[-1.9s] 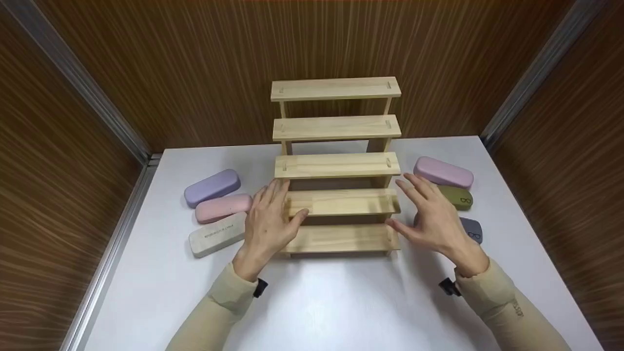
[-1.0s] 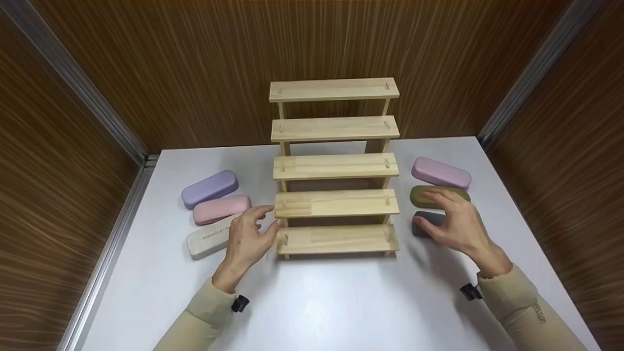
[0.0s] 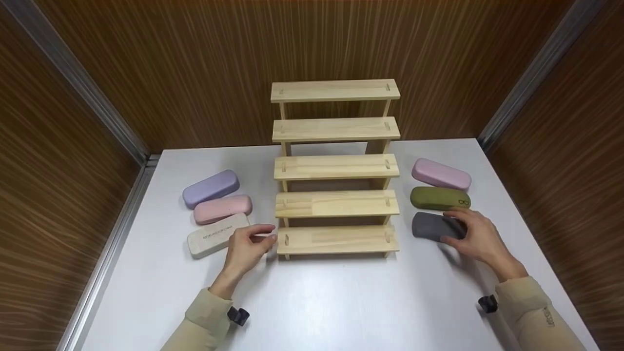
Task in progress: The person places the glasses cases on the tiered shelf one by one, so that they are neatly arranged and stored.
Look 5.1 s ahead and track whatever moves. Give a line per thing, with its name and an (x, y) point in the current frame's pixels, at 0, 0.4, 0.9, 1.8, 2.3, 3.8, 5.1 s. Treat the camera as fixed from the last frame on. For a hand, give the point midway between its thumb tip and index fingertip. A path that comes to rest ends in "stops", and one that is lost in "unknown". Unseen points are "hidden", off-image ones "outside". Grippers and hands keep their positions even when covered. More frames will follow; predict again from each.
dark gray glasses case: (445, 227) (445, 226) (445, 227) (444, 230) (444, 226) (436, 189) (381, 163)
right hand: (448, 224) (449, 227) (450, 227) (449, 228) (450, 225) (448, 194) (396, 168)

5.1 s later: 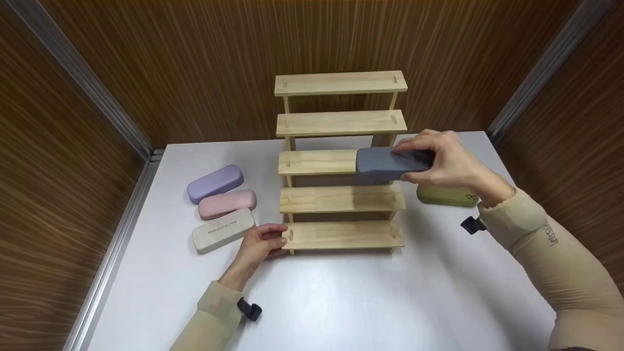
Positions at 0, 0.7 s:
dark gray glasses case: (394, 163) (371, 143)
right hand: (403, 163) (380, 142)

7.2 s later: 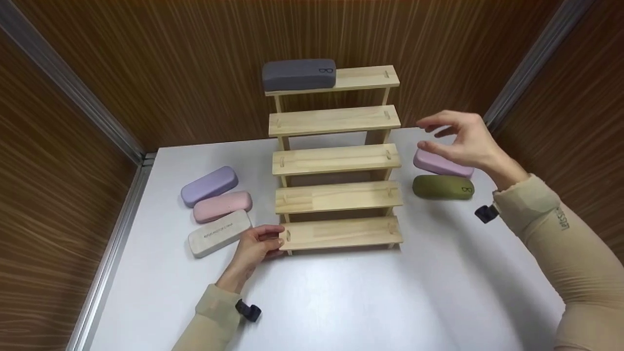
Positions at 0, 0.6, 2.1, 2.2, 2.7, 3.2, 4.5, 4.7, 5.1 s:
olive green glasses case: (444, 187) (444, 187) (441, 185) (441, 185) (440, 186) (442, 187) (453, 154) (455, 146) (458, 127)
right hand: (424, 134) (451, 160) (451, 185) (451, 185) (449, 186) (451, 186) (465, 156) (468, 147) (472, 128)

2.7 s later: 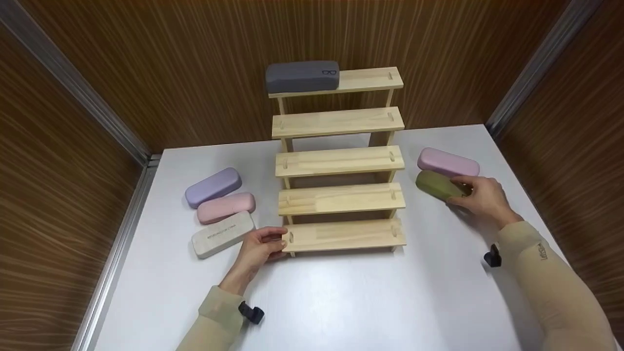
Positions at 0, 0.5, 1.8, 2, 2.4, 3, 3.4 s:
olive green glasses case: (445, 188) (446, 190) (458, 156) (459, 148) (462, 129) (457, 100) (443, 83)
right hand: (454, 188) (455, 189) (470, 158) (472, 150) (477, 130) (472, 102) (458, 84)

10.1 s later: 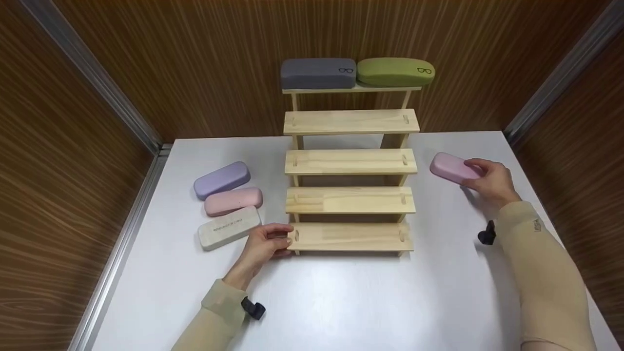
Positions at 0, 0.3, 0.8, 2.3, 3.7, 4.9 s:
lilac-pink glasses case: (459, 171) (459, 170) (459, 171) (474, 151) (474, 132) (437, 117)
right hand: (468, 170) (468, 170) (467, 171) (480, 151) (483, 132) (448, 119)

